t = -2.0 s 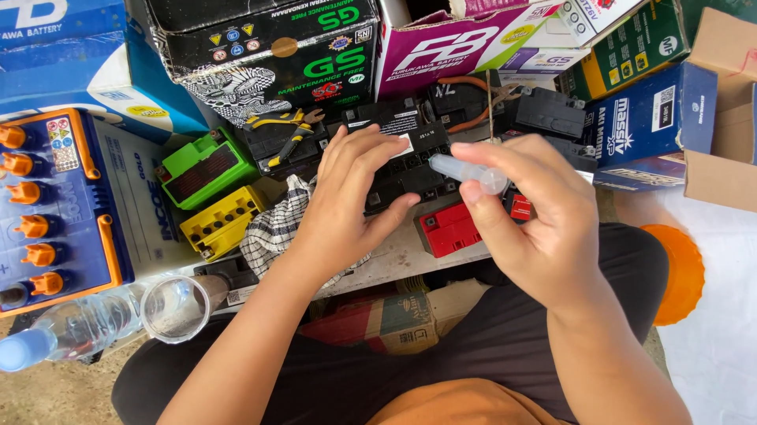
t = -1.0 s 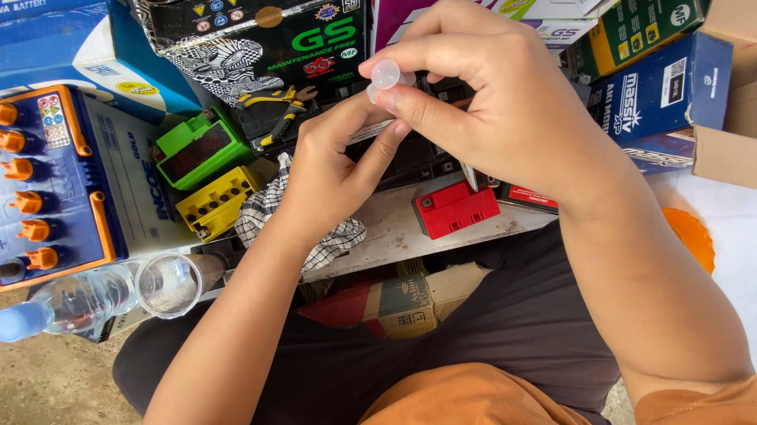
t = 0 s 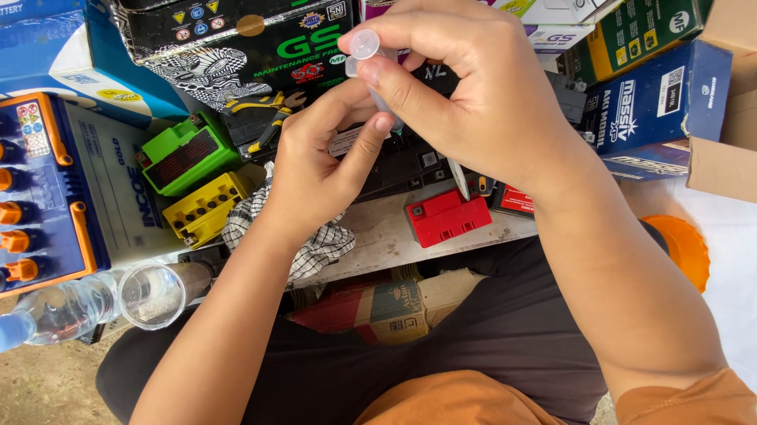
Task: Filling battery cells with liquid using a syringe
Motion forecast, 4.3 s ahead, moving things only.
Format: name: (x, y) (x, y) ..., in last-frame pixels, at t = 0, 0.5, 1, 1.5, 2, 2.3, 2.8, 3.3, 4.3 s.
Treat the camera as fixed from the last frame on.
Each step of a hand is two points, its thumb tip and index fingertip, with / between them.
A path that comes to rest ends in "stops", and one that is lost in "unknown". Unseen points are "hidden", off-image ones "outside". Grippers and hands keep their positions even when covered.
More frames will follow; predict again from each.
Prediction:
clear plastic syringe: (373, 68) (355, 116) (357, 125) (355, 118) (349, 115) (345, 114) (362, 119) (392, 130) (416, 109)
left hand: (386, 123)/(384, 85) (383, 149)/(379, 112) (381, 151)/(381, 120) (382, 150)/(381, 136) (383, 150)/(380, 137) (382, 148)/(379, 137) (384, 150)/(388, 136) (397, 149)/(396, 136) (410, 147)/(415, 110)
right hand: (372, 69)/(358, 41) (364, 122)/(347, 109) (374, 134)/(351, 117) (363, 119)/(359, 114) (361, 123)/(352, 109) (360, 121)/(349, 108) (374, 129)/(363, 110) (400, 130)/(390, 120) (415, 108)/(409, 88)

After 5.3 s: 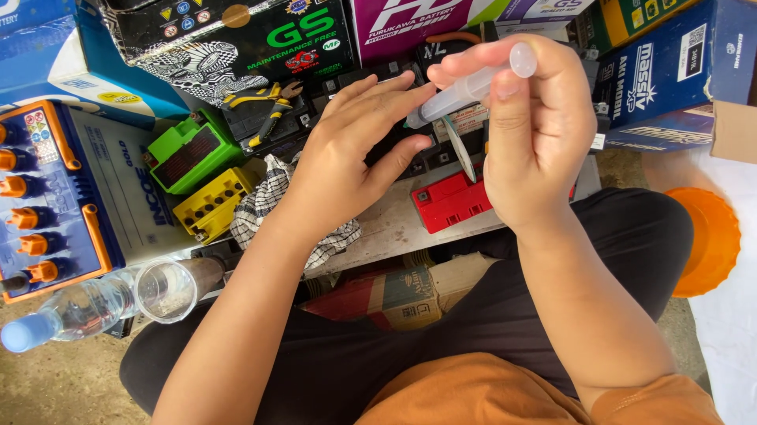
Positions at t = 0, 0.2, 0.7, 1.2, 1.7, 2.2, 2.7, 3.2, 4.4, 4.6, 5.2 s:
clear plastic syringe: (466, 91) (466, 93) (477, 90) (481, 88) (488, 82) (517, 71) (661, 228) (749, 310) (746, 283) (742, 282) (732, 274)
left hand: (428, 146)/(430, 93) (426, 132)/(430, 99) (426, 129)/(433, 96) (424, 130)/(430, 101) (423, 130)/(431, 99) (431, 138)/(439, 79) (567, 329)/(580, 269) (735, 368)/(745, 340) (685, 297)/(713, 306) (669, 288)/(722, 289) (661, 284)/(722, 261)
right hand: (502, 75)/(492, 51) (500, 80)/(497, 54) (522, 67)/(515, 45) (538, 62)/(530, 39) (546, 49)/(544, 16) (477, 106)/(483, 58) (640, 228)/(680, 208) (736, 308)/(750, 291) (702, 314)/(727, 276) (698, 301)/(723, 269) (704, 292)/(714, 266)

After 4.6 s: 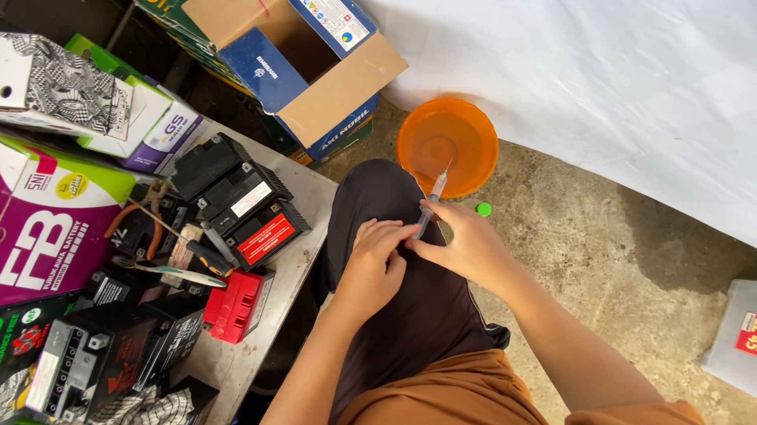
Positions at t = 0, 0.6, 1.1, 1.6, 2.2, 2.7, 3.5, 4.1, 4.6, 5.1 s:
clear plastic syringe: (431, 203) (426, 200) (432, 202) (349, 245) (74, 419) (56, 416) outside outside outside outside
left hand: (391, 254)/(417, 226) (384, 257)/(394, 212) (383, 265)/(393, 221) (321, 333)/(319, 301) (145, 406)/(21, 424) (143, 407)/(51, 395) (131, 417)/(36, 409) outside/(31, 421) outside/(32, 421) outside/(41, 420)
right hand: (413, 246)/(420, 200) (417, 232)/(415, 202) (416, 228)/(416, 213) (351, 269)/(345, 259) outside/(83, 396) (64, 424)/(52, 392) outside outside outside outside

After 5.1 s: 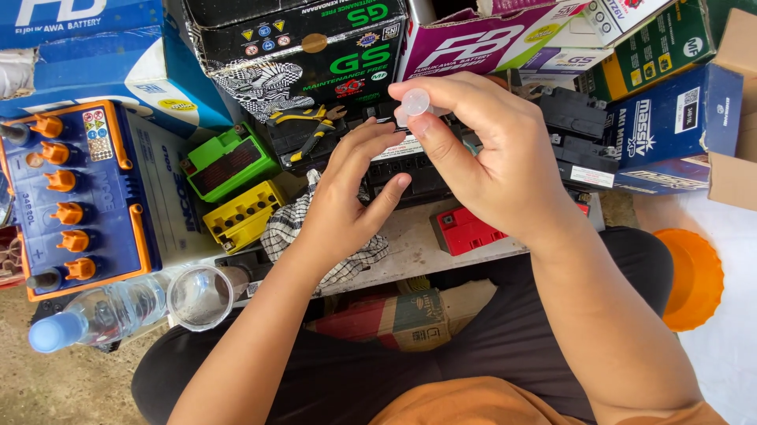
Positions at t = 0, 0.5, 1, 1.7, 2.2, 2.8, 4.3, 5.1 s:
clear plastic syringe: (414, 109) (417, 120) (411, 139) (426, 127) (430, 129) (412, 134) (398, 157) (415, 159)
left hand: (406, 182)/(401, 140) (426, 173)/(420, 127) (425, 171)/(426, 140) (430, 165)/(437, 144) (432, 164)/(438, 140) (426, 160)/(429, 143) (416, 174)/(425, 151) (422, 177)/(426, 149)
right hand: (410, 121)/(401, 91) (413, 136)/(405, 105) (406, 153)/(394, 122) (431, 139)/(413, 113) (431, 142)/(417, 114) (416, 140)/(404, 123) (416, 155)/(404, 130) (416, 161)/(401, 135)

